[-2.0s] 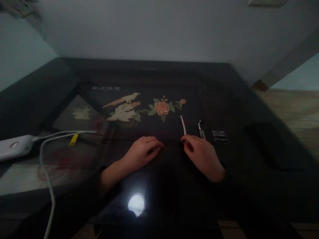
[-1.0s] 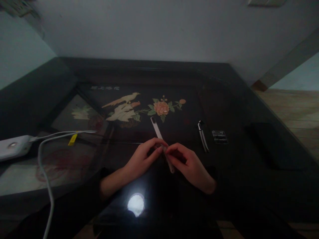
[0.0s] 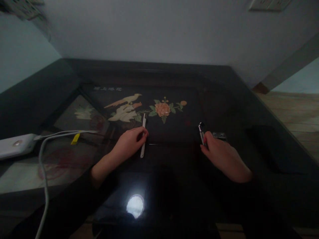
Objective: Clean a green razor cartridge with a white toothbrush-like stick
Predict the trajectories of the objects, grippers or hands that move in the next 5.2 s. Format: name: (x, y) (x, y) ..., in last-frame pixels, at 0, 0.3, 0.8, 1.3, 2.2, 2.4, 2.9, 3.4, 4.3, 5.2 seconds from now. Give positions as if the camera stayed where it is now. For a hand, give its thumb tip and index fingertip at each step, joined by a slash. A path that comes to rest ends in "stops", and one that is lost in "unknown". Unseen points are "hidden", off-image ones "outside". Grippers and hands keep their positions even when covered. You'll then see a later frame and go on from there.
white toothbrush-like stick: (144, 135) (147, 138) (148, 137) (149, 137) (149, 130) (149, 130) (149, 130) (149, 130) (151, 132) (152, 133)
silver and black razor handle: (202, 137) (193, 138) (169, 137) (162, 136) (165, 137) stops
green razor cartridge: (202, 125) (193, 125) (170, 125) (165, 124) (168, 123) stops
clear case of spare razor blades: (220, 136) (220, 136) (220, 136) (220, 136) (220, 136) (221, 136) (189, 136) (185, 135) stops
left hand: (145, 135)/(147, 137) (149, 138)/(150, 140) (150, 137)/(150, 139) (151, 136)/(151, 137) (162, 149)/(168, 140) (164, 155)/(170, 143) (164, 154)/(168, 143) (163, 152)/(169, 141) (151, 154)/(158, 136) (150, 139)/(155, 133)
right hand: (203, 145)/(204, 144) (195, 145)/(195, 145) (171, 145)/(170, 144) (163, 145)/(162, 143) (221, 146)/(220, 129) (220, 142)/(216, 132) (188, 142)/(185, 130) (185, 141)/(183, 129) (186, 140)/(184, 129) (188, 139)/(185, 128)

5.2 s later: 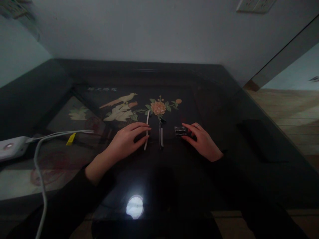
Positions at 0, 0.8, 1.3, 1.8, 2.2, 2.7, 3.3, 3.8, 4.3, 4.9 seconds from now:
white toothbrush-like stick: (148, 131) (148, 122) stops
left hand: (147, 136)/(151, 130) (156, 150)/(164, 149) (165, 171)/(167, 171) (166, 174)/(159, 176) (165, 175)/(159, 176) (165, 173)/(159, 175) (165, 172)/(160, 173) (163, 160)/(158, 164) (153, 133)/(154, 133) (162, 130)/(162, 127)
right hand: (183, 135)/(180, 125) (180, 144)/(193, 153) (174, 152)/(183, 162) (173, 155)/(180, 163) (173, 155)/(180, 162) (173, 155)/(179, 162) (173, 155)/(179, 162) (172, 155)/(179, 161) (174, 156)/(181, 162) (175, 158)/(182, 163)

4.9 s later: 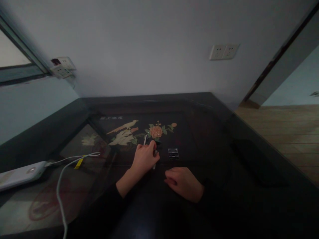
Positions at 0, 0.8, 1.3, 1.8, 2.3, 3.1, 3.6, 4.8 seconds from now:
silver and black razor handle: (155, 153) (153, 157) (163, 161) (164, 159) (164, 161) (161, 163) (164, 162) (158, 155)
green razor cartridge: (157, 143) (144, 150) (151, 151) (152, 153) (152, 153) (152, 153) (150, 156) (150, 156)
left hand: (156, 153)/(156, 150) (155, 160)/(150, 161) (156, 163)/(157, 164) (153, 157)/(153, 149) (152, 156)/(151, 152) (149, 157)/(149, 155) (149, 158)/(149, 153) (153, 160)/(153, 154)
right hand: (167, 181)/(173, 185) (156, 167)/(159, 154) (159, 165)/(156, 151) (162, 161)/(158, 152) (160, 162)/(157, 153) (158, 163)/(155, 156) (160, 164)/(155, 154) (167, 165)/(155, 153)

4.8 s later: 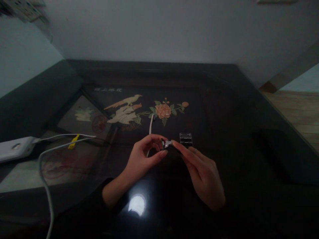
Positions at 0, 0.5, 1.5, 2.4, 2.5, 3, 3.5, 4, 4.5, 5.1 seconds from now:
silver and black razor handle: (173, 144) (174, 145) (188, 145) (170, 145) stops
green razor cartridge: (163, 145) (165, 144) (162, 139) (162, 140) (163, 141) (165, 141) (173, 155) (178, 155) (177, 154) (174, 152)
left hand: (169, 151)/(167, 142) (169, 153)/(168, 140) (168, 148)/(165, 131) (167, 151)/(164, 132) (168, 151)/(165, 133) (169, 151)/(166, 133) (178, 162)/(177, 150) (177, 161)/(178, 154) (171, 157)/(171, 154) (171, 157)/(175, 151)
right hand: (186, 157)/(171, 141) (185, 158)/(172, 144) (187, 143)/(184, 139) (169, 140)/(169, 137) (170, 140)/(169, 137) (171, 144)/(170, 141) (176, 159)/(167, 155) (181, 157)/(174, 153) (176, 156)/(175, 149) (175, 156)/(173, 154)

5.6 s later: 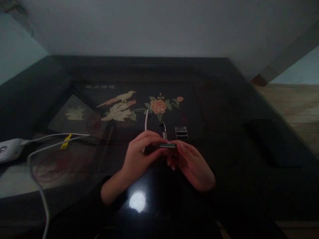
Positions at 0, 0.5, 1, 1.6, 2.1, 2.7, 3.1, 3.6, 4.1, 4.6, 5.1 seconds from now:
white toothbrush-like stick: (146, 128) (146, 128) (145, 133) (139, 126) (149, 127) (156, 136) (162, 141) (161, 143) (163, 141) stops
green razor cartridge: (168, 146) (168, 150) (174, 146) (180, 141) (187, 122) (186, 127) (184, 127) stops
left hand: (166, 147)/(167, 143) (168, 151)/(168, 147) (147, 130)/(148, 122) (137, 131)/(140, 127) (153, 132)/(151, 132) (165, 147)/(162, 157) (163, 149)/(167, 151) (164, 149)/(168, 143) (164, 148)/(164, 135) (162, 150)/(164, 134) (163, 151)/(164, 134)
right hand: (177, 142)/(166, 148) (178, 148)/(161, 154) (184, 143)/(162, 145) (190, 140)/(169, 139) (193, 116)/(178, 121) (194, 125)/(177, 127) (192, 125)/(177, 129) (190, 127)/(177, 132) (188, 128)/(178, 136) (189, 126)/(180, 138) (188, 128)/(181, 141)

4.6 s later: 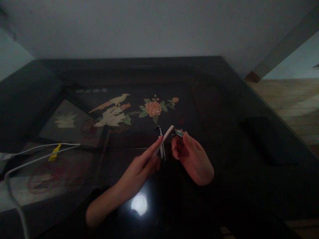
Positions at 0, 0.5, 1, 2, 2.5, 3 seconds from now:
white toothbrush-like stick: (159, 147) (159, 147) (160, 148) (160, 147) (162, 148) (166, 153)
left hand: (158, 156)/(159, 138) (158, 158)/(160, 138) (160, 158)/(160, 139) (159, 158)/(159, 140) (159, 159)/(161, 140) (163, 166)/(168, 145)
right hand: (184, 131)/(176, 144) (183, 134)/(176, 147) (179, 136)/(173, 137) (182, 134)/(174, 138) (182, 134)/(174, 142) (181, 136)/(172, 134)

